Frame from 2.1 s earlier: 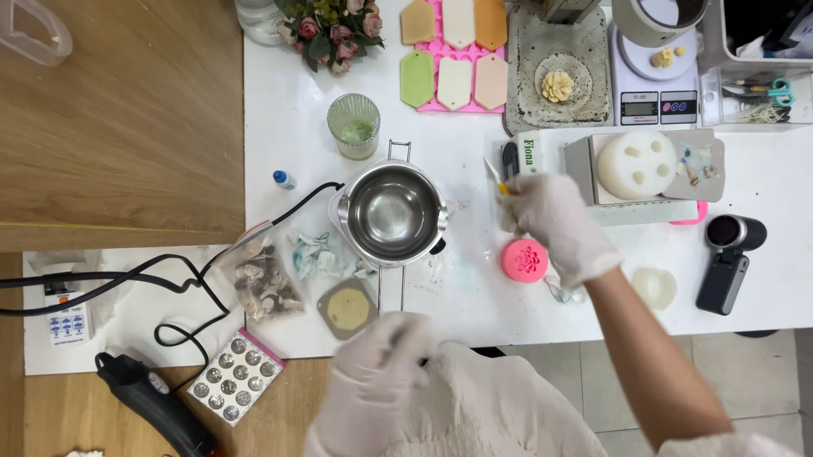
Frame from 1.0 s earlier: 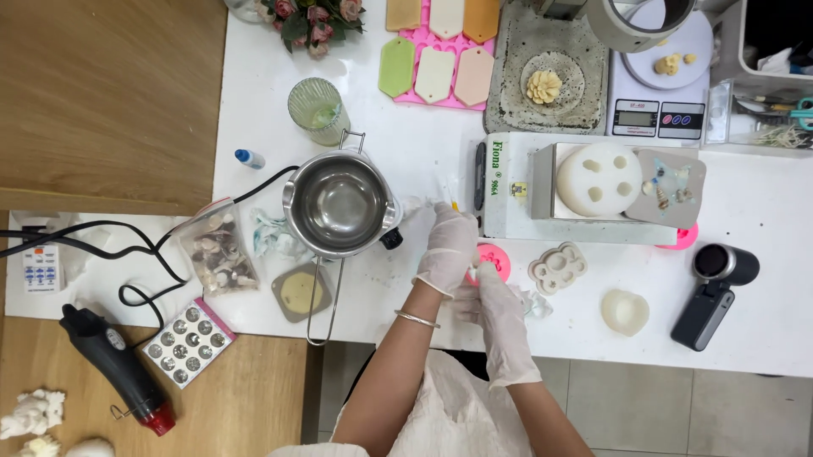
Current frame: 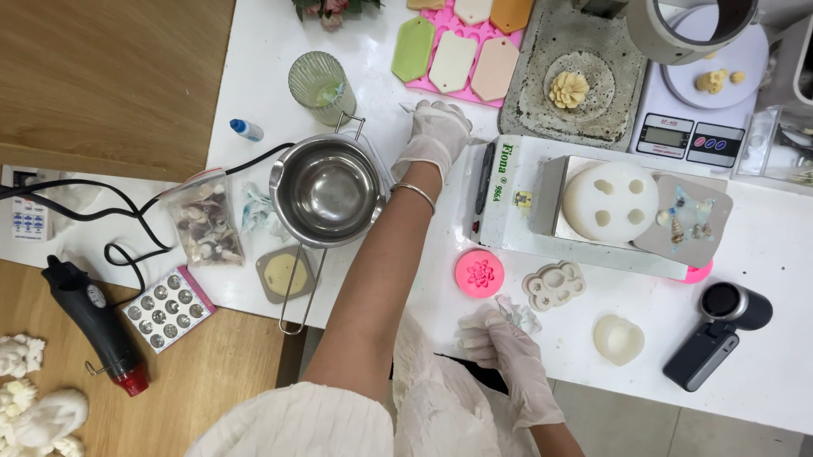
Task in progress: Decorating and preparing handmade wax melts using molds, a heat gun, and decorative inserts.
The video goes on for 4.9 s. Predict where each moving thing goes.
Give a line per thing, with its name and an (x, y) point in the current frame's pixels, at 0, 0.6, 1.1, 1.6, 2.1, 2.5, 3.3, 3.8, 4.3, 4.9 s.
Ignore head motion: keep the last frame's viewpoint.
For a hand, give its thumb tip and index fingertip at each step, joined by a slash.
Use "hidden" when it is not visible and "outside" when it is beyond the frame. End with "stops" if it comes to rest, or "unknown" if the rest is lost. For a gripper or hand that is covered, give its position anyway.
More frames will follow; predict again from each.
yellow-handled palette knife: (414, 112) (422, 129) (428, 132) (423, 136) (424, 106) (412, 78) (409, 130) (402, 120) (403, 139) (391, 97)
left hand: (458, 140)/(457, 132) (450, 163)/(452, 155) (448, 169)/(450, 165) (443, 170)/(442, 170) (459, 152)/(451, 142) (449, 109)/(449, 107) (433, 167)/(433, 166) (434, 152)/(432, 153) (427, 173)/(426, 171) (426, 128)/(427, 129)
right hand: (491, 313)/(469, 330) (496, 321)/(479, 333) (503, 327)/(488, 341) (504, 329)/(488, 340) (508, 330)/(493, 341) (520, 338)/(505, 347) (508, 337)/(491, 346) stops

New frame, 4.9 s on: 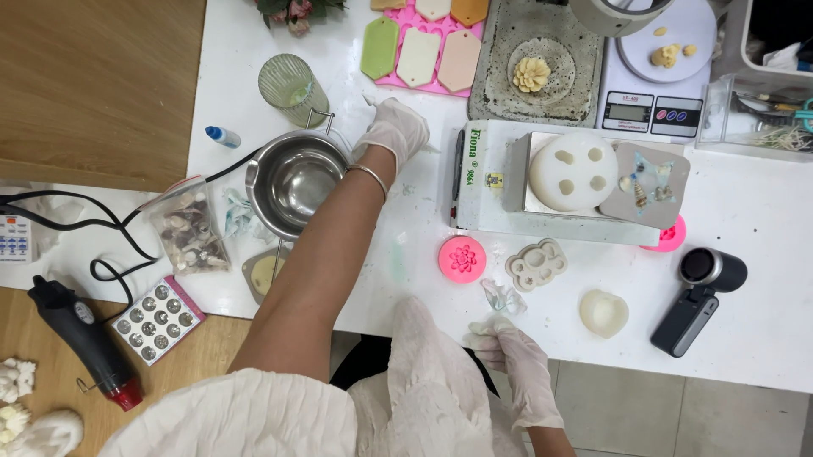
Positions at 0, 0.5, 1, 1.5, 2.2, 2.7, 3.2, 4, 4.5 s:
yellow-handled palette knife: (373, 107) (388, 149) (359, 97) (369, 124) (401, 155) (403, 250) (217, 193) (240, 102) (207, 84)
left hand: (408, 133)/(410, 135) (408, 184)/(406, 182) (398, 121)/(399, 122) (401, 154)/(402, 152) (410, 197)/(415, 194) (391, 281)/(390, 268) (222, 207)/(241, 217) (233, 110)/(232, 110) (206, 94)/(205, 102)
right hand: (502, 324)/(486, 334) (497, 322)/(481, 334) (506, 327)/(488, 338) (501, 324)/(485, 335) (503, 326)/(480, 335) (477, 309)/(459, 320) (408, 288)/(398, 304) (425, 304)/(414, 317) (413, 292)/(403, 306)

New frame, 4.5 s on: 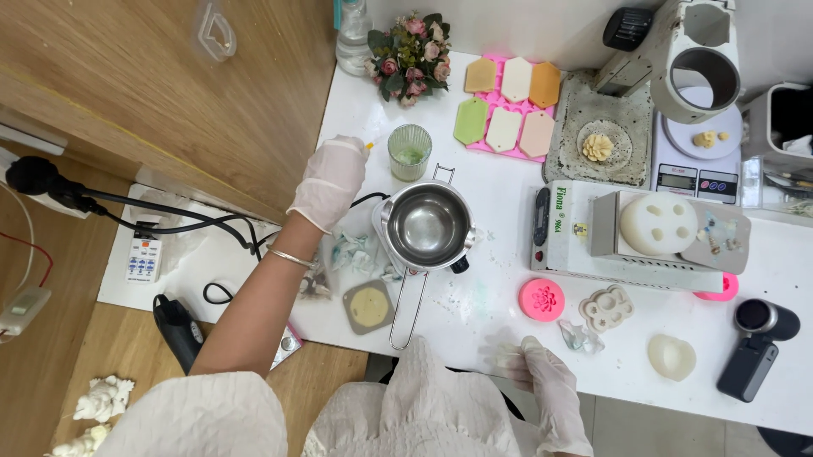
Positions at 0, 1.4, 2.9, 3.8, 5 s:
yellow-handled palette knife: (368, 146) (510, 270) (529, 280) (515, 253) (519, 264)
left hand: (367, 154)/(361, 160) (513, 263)/(519, 251) (445, 408)/(453, 396) (437, 408)/(444, 397) (430, 414)/(429, 402)
right hand: (530, 339)/(514, 353) (538, 292)/(509, 294) (529, 300)/(530, 290) (530, 278)/(529, 262) (533, 286)/(531, 278)

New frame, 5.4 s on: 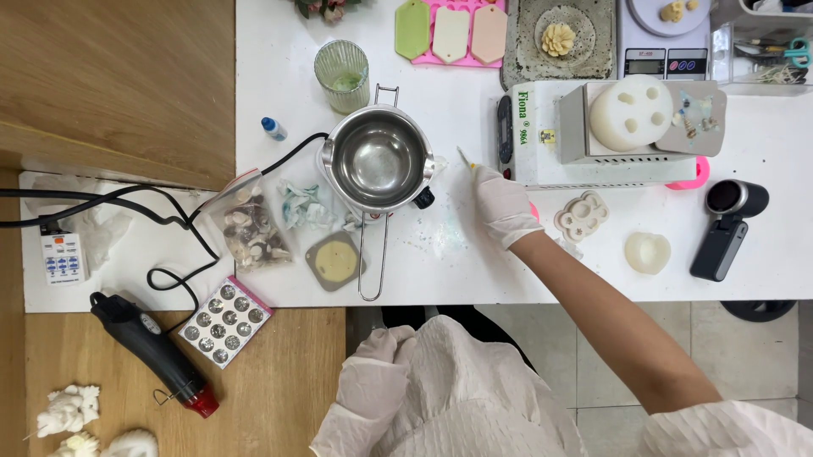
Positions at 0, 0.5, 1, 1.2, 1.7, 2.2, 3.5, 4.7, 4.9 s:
yellow-handled palette knife: (471, 166) (468, 178) (464, 178) (458, 187) (452, 194) (450, 195) (456, 187) (502, 230) (493, 214)
left hand: (411, 346)/(405, 334) (415, 346)/(409, 334) (415, 348)/(406, 334) (414, 348)/(404, 335) (412, 350)/(402, 337) (391, 284)/(375, 263) (391, 212)/(329, 185) (472, 318)/(470, 315) (433, 328)/(431, 323)
right hand: (486, 185)/(485, 181) (485, 196)/(482, 189) (482, 198)/(479, 192) (479, 200)/(479, 193) (469, 202)/(475, 197) (461, 203)/(469, 197) (469, 199)/(470, 188) (511, 248)/(517, 228) (496, 238)/(509, 217)

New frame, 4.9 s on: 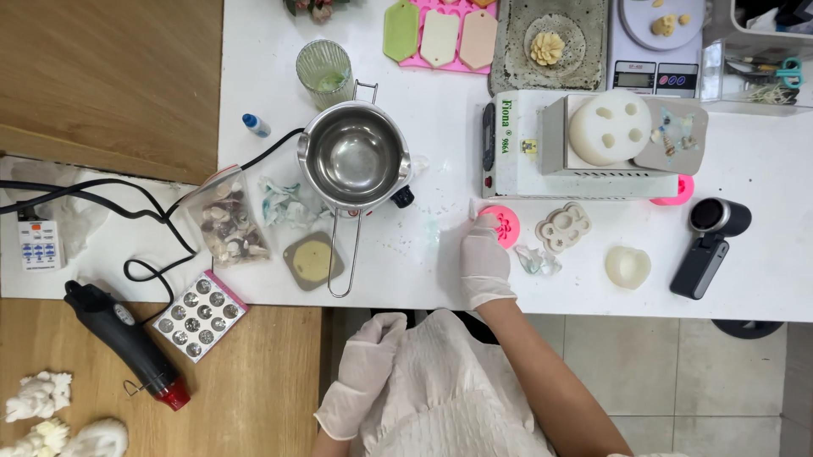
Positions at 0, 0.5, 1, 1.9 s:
yellow-handled palette knife: (475, 216) (459, 206) (433, 204) (421, 215)
left hand: (403, 327)/(403, 322) (373, 345)/(370, 335) (347, 350)/(346, 341) (342, 352)/(339, 340)
right hand: (476, 241)/(490, 220) (464, 228)/(465, 206) (453, 221)/(444, 198) (449, 230)/(424, 198)

